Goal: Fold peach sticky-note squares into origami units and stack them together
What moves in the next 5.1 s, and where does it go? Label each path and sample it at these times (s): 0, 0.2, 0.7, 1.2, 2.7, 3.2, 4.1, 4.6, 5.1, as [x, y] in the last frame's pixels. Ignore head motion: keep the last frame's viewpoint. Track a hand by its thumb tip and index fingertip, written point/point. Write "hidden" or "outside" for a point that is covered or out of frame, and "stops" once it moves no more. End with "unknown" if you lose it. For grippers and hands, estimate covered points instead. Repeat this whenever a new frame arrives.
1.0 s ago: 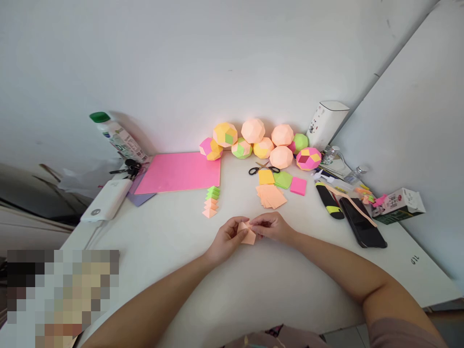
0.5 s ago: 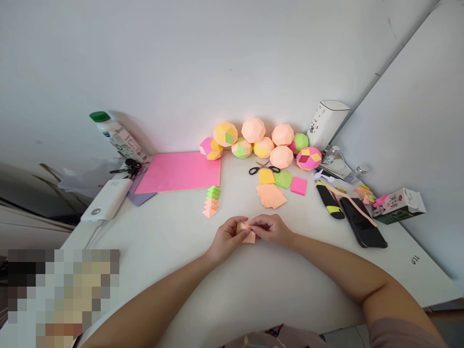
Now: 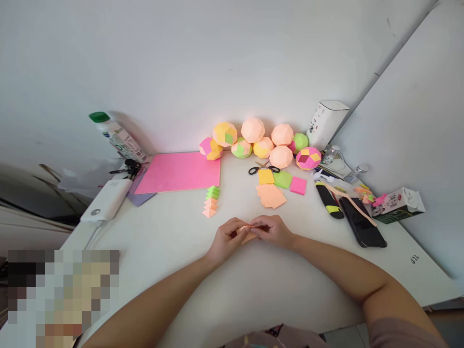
peach paper origami unit: [247, 233] [247, 233] [248, 233] [251, 236] [248, 221] [248, 226] stops
left hand: [248, 228]/[252, 228] [248, 228]/[252, 231] [248, 230]/[252, 232] [249, 230]/[235, 243] [245, 222]/[244, 225] [248, 227]/[243, 219] [247, 229]/[248, 221] [248, 229]/[249, 220] [250, 230]/[250, 224]
right hand: [251, 230]/[249, 229] [252, 229]/[249, 229] [252, 231]/[253, 233] [253, 228]/[256, 231] [253, 224]/[248, 215] [254, 224]/[249, 217] [254, 226]/[249, 223] [253, 226]/[248, 224] [253, 230]/[250, 227]

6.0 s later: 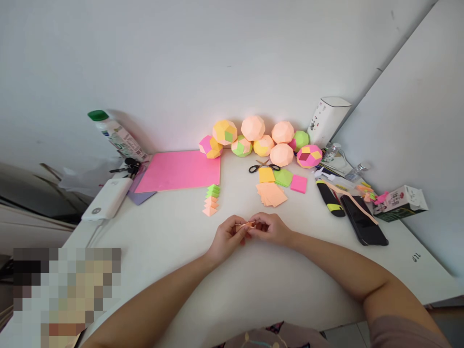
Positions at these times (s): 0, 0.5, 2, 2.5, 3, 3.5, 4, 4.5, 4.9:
left hand: [249, 226]/[248, 228] [249, 226]/[251, 226] [249, 228]/[249, 232] [252, 230]/[242, 236] [252, 229]/[246, 234] [245, 223]/[236, 241] [244, 221]/[249, 233] [244, 220]/[245, 232] [244, 221]/[245, 232]
right hand: [251, 231]/[249, 227] [251, 228]/[248, 232] [253, 229]/[254, 233] [255, 231]/[257, 238] [254, 230]/[255, 235] [254, 226]/[256, 232] [255, 230]/[247, 228] stops

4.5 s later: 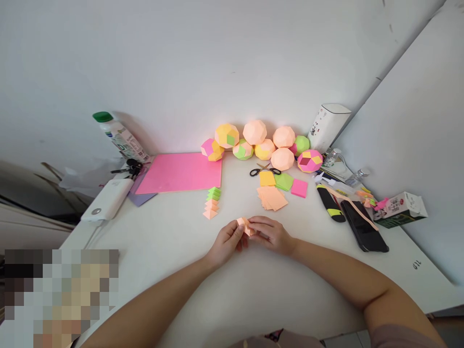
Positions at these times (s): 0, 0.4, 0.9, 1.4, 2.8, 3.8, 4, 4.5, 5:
left hand: [244, 224]/[245, 236] [245, 224]/[245, 236] [248, 228]/[245, 238] [246, 225]/[243, 219] [248, 233]/[243, 235] [245, 223]/[244, 233] [246, 224]/[244, 233] [248, 226]/[247, 234] [250, 232]/[252, 230]
right hand: [253, 237]/[247, 227] [255, 233]/[249, 229] [256, 231]/[252, 230] [256, 230]/[252, 229] [253, 228]/[256, 230] [254, 239]/[251, 239] stops

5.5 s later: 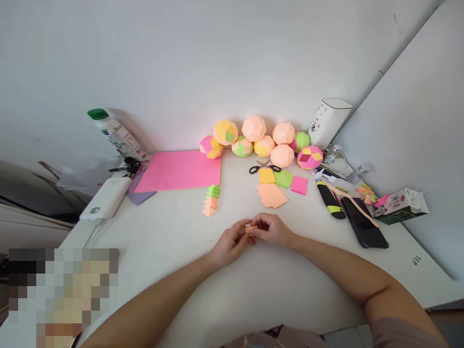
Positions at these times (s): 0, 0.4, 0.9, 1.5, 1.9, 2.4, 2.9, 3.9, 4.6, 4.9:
left hand: [250, 235]/[254, 222] [251, 230]/[249, 236] [252, 231]/[247, 239] [248, 225]/[241, 237] [248, 226]/[244, 233] [244, 223]/[245, 227] [245, 222]/[246, 229] [250, 231]/[256, 222] [249, 232]/[252, 216] [250, 234]/[254, 220]
right hand: [250, 231]/[252, 229] [252, 228]/[255, 232] [255, 235]/[258, 236] [258, 231]/[262, 231] [258, 230]/[262, 230] [258, 229]/[262, 229] [256, 228]/[256, 229] [252, 229]/[256, 225] [253, 234]/[252, 233] [257, 236]/[257, 235]

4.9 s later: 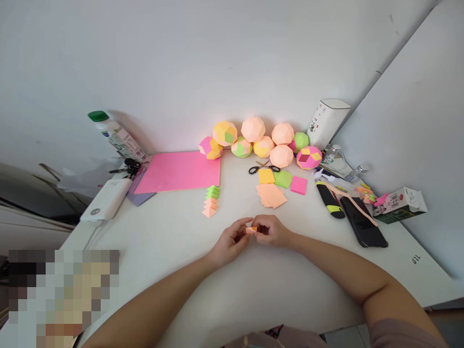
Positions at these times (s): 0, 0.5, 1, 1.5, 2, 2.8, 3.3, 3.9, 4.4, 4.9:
left hand: [250, 234]/[254, 220] [248, 232]/[250, 221] [248, 226]/[247, 233] [246, 224]/[246, 230] [248, 227]/[251, 231] [246, 232]/[251, 220] [248, 231]/[250, 218] [251, 237]/[255, 223] [247, 232]/[250, 220] [246, 227]/[249, 218]
right hand: [256, 236]/[257, 235] [253, 235]/[255, 232] [252, 233]/[256, 230] [255, 232]/[248, 234] [253, 231]/[249, 232] [253, 232]/[251, 234] [253, 227]/[254, 226] [257, 237]/[257, 237] [257, 232]/[259, 233] [258, 229]/[254, 226]

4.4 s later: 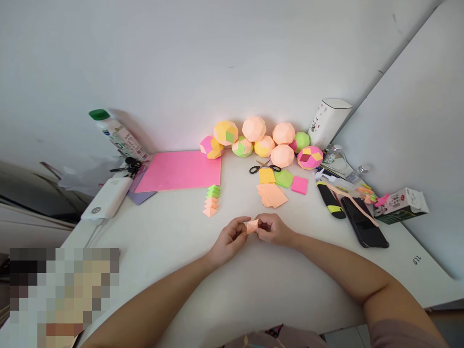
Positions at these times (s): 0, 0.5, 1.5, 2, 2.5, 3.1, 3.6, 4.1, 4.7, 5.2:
peach paper origami unit: [252, 226] [250, 225] [249, 223] [251, 217] [250, 216] [210, 213] stops
left hand: [248, 232]/[251, 220] [247, 227]/[250, 218] [244, 220]/[243, 224] [242, 221]/[242, 222] [268, 277]/[269, 243] [267, 263]/[261, 278] [268, 263]/[262, 277] [267, 262]/[259, 278] [263, 253]/[259, 271] [257, 245]/[255, 263]
right hand: [258, 232]/[260, 233] [259, 229]/[254, 225] [254, 223]/[255, 226] [257, 216]/[258, 220] [257, 214]/[258, 219] [220, 213]/[219, 215] [217, 212]/[218, 214] [219, 212]/[219, 213] [270, 204]/[270, 195] [269, 202]/[269, 197]

